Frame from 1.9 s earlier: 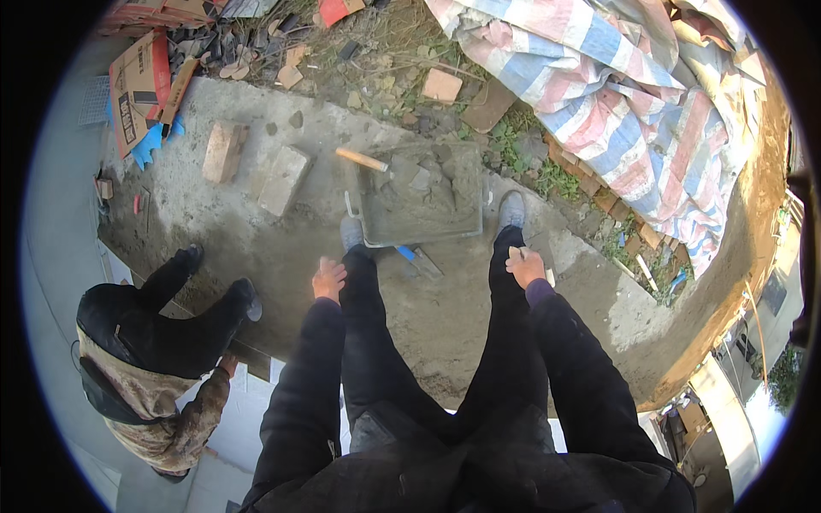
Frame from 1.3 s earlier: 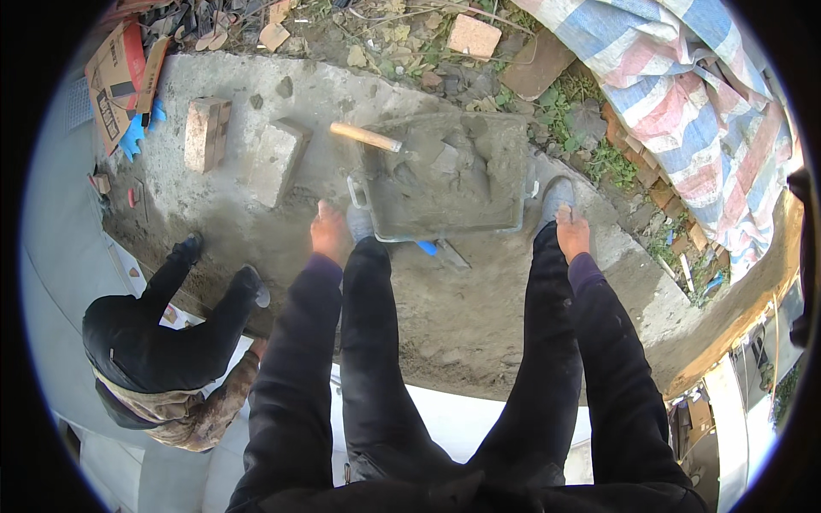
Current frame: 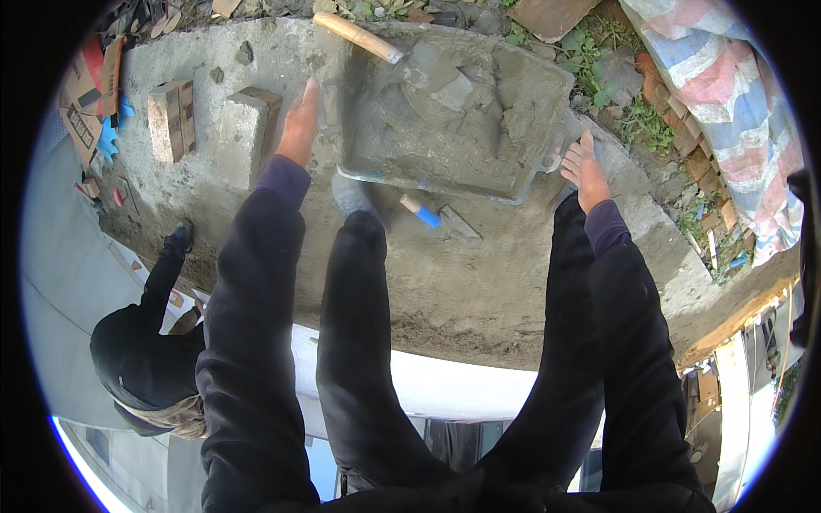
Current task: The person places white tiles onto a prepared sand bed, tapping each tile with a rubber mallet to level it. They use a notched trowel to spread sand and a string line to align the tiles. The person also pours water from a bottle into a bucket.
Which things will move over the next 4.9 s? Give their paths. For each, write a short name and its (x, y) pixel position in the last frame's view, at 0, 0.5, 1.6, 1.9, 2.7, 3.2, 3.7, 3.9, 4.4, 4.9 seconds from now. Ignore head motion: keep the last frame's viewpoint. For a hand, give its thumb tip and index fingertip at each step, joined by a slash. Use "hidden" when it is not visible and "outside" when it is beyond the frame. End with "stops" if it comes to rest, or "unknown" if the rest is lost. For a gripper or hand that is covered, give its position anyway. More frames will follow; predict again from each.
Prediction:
left hand: (307, 81)/(316, 88) (335, 314)/(337, 304) (477, 330)/(469, 330) (468, 345)/(458, 342) (456, 417)/(461, 416) (473, 394)/(481, 386) (519, 359)/(530, 355) (572, 319)/(583, 311) (646, 368)/(633, 330) (612, 337)/(601, 314)
right hand: (587, 137)/(563, 146) (606, 259)/(598, 247) unknown

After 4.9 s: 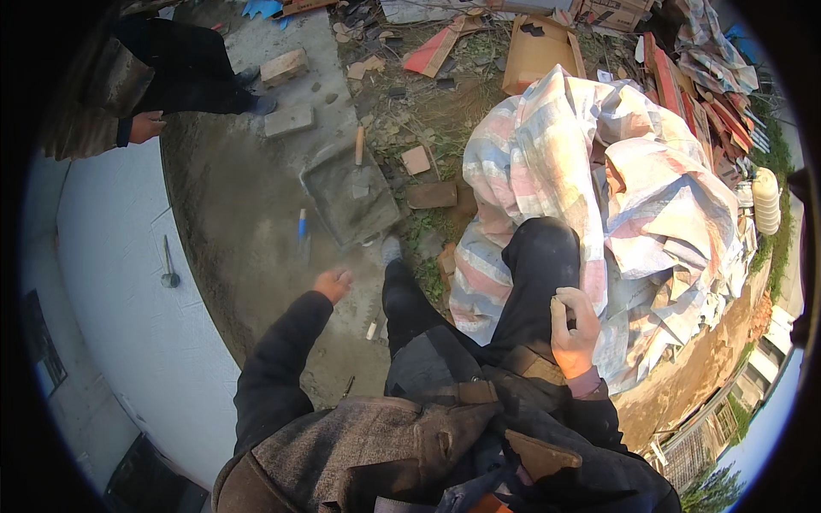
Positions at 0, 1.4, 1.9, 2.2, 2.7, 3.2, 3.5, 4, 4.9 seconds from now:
rectangular mortar tub: (350, 194) (354, 199) (428, 182) (424, 176) stops
left hand: (350, 273)/(349, 275) (306, 210)/(314, 219) (384, 187)/(390, 199) (396, 226)/(387, 228) (425, 305)/(412, 296) (438, 307)/(425, 299) (430, 283)/(414, 276) (390, 323)/(391, 325) (262, 310)/(272, 308)
right hand: (558, 304)/(561, 298) (384, 165)/(385, 175) (469, 155)/(468, 169) (478, 169)/(479, 177) (563, 230)/(564, 209) (565, 221)/(564, 213) (556, 221)/(564, 218) (469, 237)/(473, 230) (411, 187)/(427, 192)

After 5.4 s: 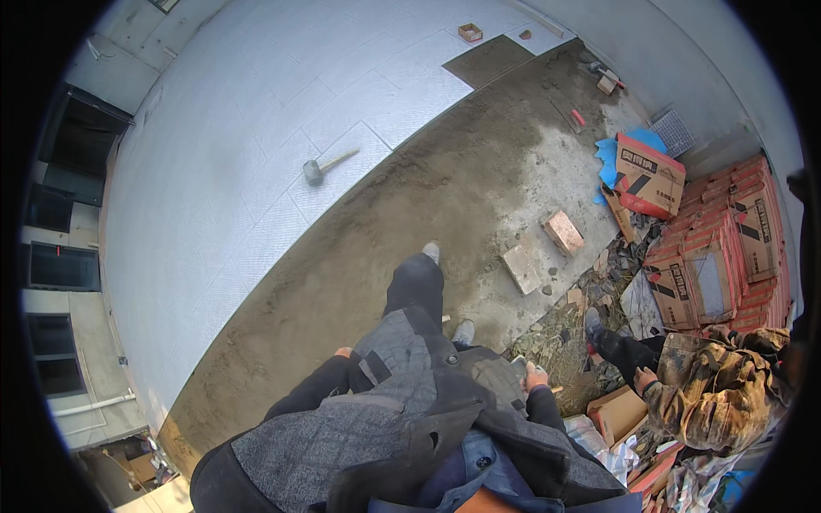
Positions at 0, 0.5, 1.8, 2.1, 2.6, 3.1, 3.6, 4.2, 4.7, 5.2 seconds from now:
rubber mallet with wooden handle: (322, 168) (322, 168) (333, 160) (416, 106) (443, 89) (445, 90) (429, 99) (438, 92) (435, 105) (430, 104)
left hand: (361, 351)/(356, 352) (363, 247)/(366, 252) (340, 159)/(340, 161) (424, 120)/(425, 123) (404, 122)/(387, 116) (404, 121)/(388, 117) (400, 153)/(386, 143) (424, 127)/(420, 119) (412, 131)/(402, 120) (410, 132)/(402, 123)
right hand: (529, 363)/(523, 374) (536, 254)/(540, 263) (419, 123)/(420, 128) (411, 111)/(410, 117) (442, 92)/(445, 95) (443, 92)/(446, 96) (427, 103)/(431, 105) (437, 99)/(440, 100) (434, 103)/(438, 109) (428, 103)/(432, 110)

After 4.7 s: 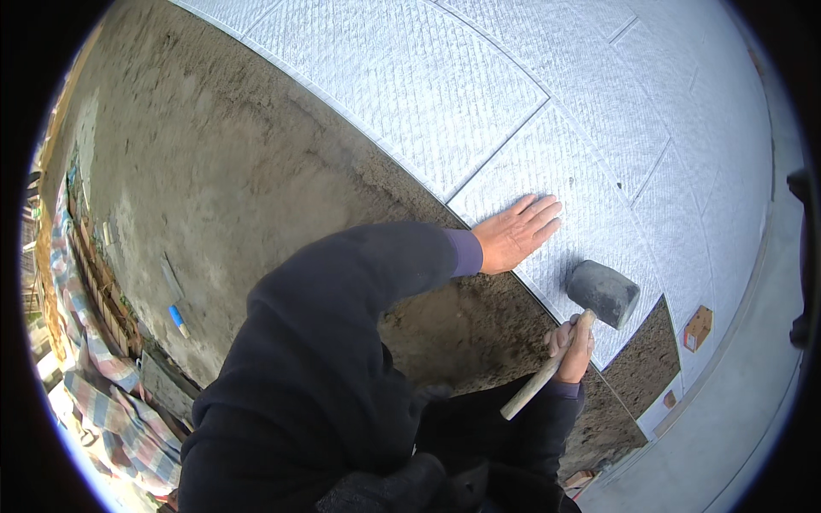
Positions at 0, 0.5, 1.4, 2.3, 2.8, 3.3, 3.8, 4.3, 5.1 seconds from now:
rubber mallet with wooden handle: (588, 318) (593, 310) (599, 330) (598, 306) (594, 308) (635, 341) (638, 301) (614, 308) (615, 343)
left hand: (526, 244)/(556, 218) (522, 238)/(549, 217) (512, 249)/(540, 196) (504, 249)/(535, 197) (525, 249)/(550, 202) (550, 217)/(562, 183) unknown
right hand: (594, 318)/(576, 324) (594, 306)/(575, 314) (598, 337)/(572, 348) (597, 318)/(567, 330) (594, 315)/(568, 332) (635, 353)/(611, 373) (638, 312)/(618, 330) (610, 314)/(592, 330) (606, 346)/(581, 349)

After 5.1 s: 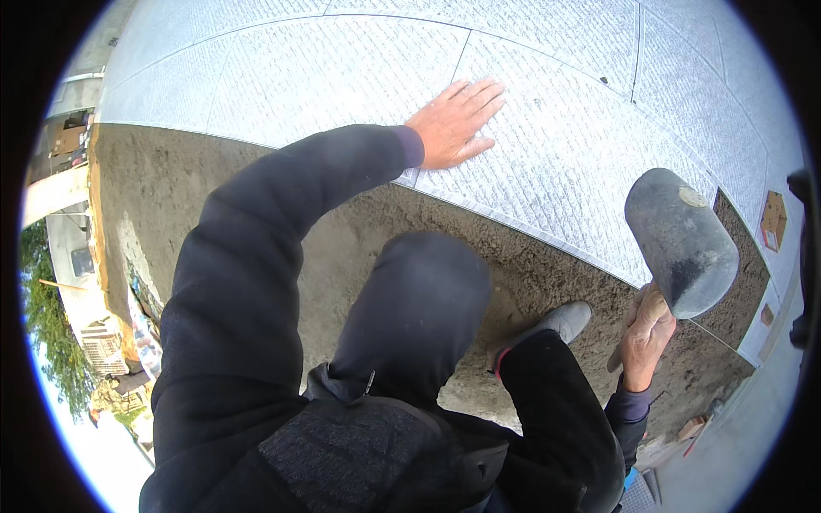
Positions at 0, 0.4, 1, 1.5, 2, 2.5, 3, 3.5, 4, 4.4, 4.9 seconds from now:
rubber mallet with wooden handle: (667, 276) (651, 250) (613, 234) (613, 243) (648, 286) (680, 270) (685, 210) (660, 255) (604, 283) (591, 250) (634, 317)
left hand: (491, 142)/(502, 99) (492, 141)/(503, 98) (499, 137)/(508, 95) (493, 136)/(504, 96) (598, 183)/(615, 144) (601, 177)/(615, 141) (601, 176)/(616, 141) (606, 180)/(621, 145) (497, 186)/(509, 145) (496, 187)/(508, 145) (628, 152)/(626, 103)
right hand: (653, 284)/(630, 293) (638, 255)/(623, 281) (612, 247)/(615, 264) (615, 256)/(630, 273) (643, 304)/(634, 317) (683, 260)/(663, 275) (681, 238)/(663, 258) (657, 277)/(642, 287) (607, 301)/(605, 304) (594, 272)/(595, 285) (631, 332)/(618, 341)

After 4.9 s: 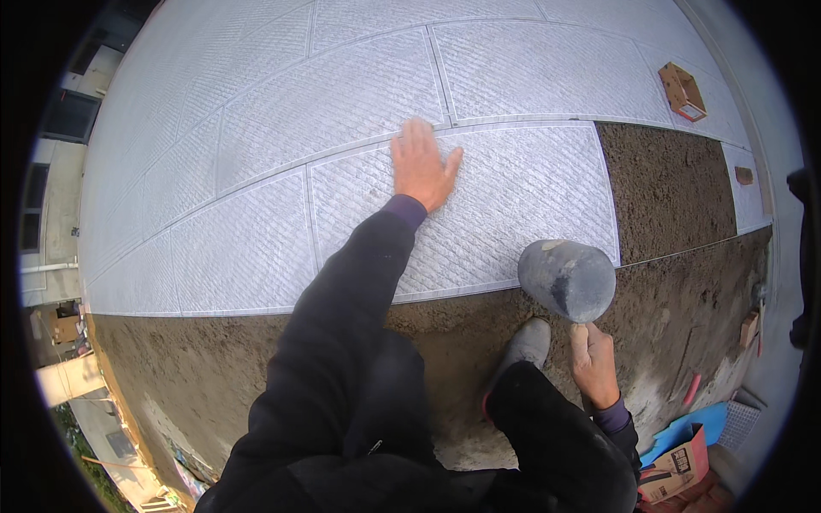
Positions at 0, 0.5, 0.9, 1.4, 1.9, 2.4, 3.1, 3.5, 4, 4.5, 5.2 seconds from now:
rubber mallet with wooden handle: (573, 305) (636, 337) (631, 324) (545, 183) (541, 234) (623, 306) (589, 357) (574, 350) (518, 282) (512, 189) (564, 299)
left hand: (480, 170)/(453, 129) (567, 158)/(551, 116) (540, 179)/(543, 165) (432, 197)/(434, 173) (460, 196)/(459, 161) (568, 154)/(566, 120) (397, 283)/(403, 263) (309, 266)/(297, 277) (336, 279)/(303, 289) (337, 283)/(302, 291) (411, 236)/(401, 223)
right hand: (574, 322)/(573, 335) (631, 350)/(620, 367) (629, 336)/(615, 358) (555, 215)/(564, 240) (549, 259)/(551, 277) (621, 321)/(612, 341) (586, 376)/(578, 390) (573, 364)/(567, 380) (524, 300)/(530, 309) (524, 213)/(531, 235) (562, 320)/(563, 339)

